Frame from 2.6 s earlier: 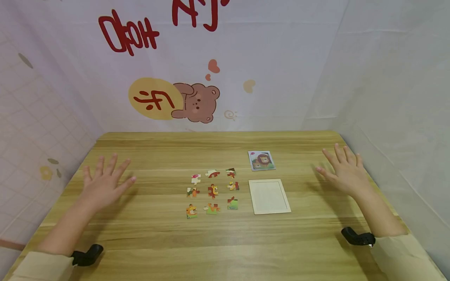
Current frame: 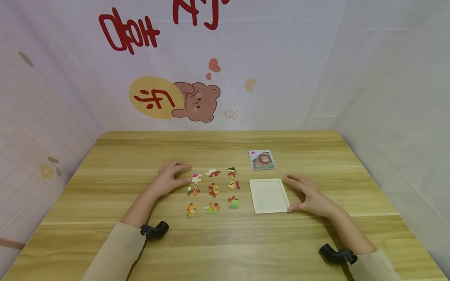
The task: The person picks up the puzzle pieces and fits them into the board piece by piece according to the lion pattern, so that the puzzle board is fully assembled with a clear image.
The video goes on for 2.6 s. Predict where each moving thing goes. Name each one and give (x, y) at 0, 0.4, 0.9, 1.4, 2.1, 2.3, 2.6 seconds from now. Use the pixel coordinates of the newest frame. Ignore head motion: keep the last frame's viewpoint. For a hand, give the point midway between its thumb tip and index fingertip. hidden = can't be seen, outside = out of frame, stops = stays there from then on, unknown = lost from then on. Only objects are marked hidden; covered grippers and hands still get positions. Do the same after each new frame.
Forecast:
white puzzle piece with pink mark: (196, 178) (196, 178) (196, 178) (196, 176) (216, 180) (223, 182) (231, 184)
left hand: (190, 175) (192, 177) (194, 180) (194, 178) (214, 184) (221, 185) (229, 187)

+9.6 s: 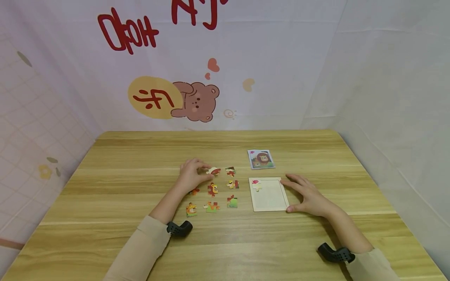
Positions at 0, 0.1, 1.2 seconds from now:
white and red-brown puzzle piece: (214, 171) (215, 171) (249, 182)
left hand: (212, 173) (213, 173) (249, 185)

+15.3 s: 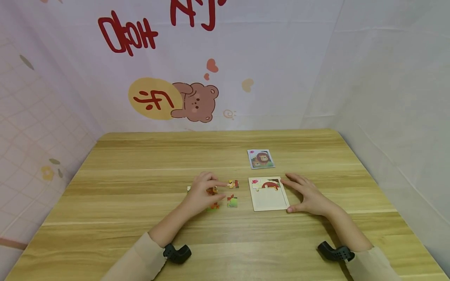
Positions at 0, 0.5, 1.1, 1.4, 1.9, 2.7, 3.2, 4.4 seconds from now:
green, white and orange puzzle piece: (189, 189) (189, 189) (189, 189) (192, 191) (194, 189) (225, 193) (247, 194) (259, 193)
left hand: (226, 193) (206, 194) (189, 193) (189, 193) (191, 192) (223, 196) (246, 197) (258, 196)

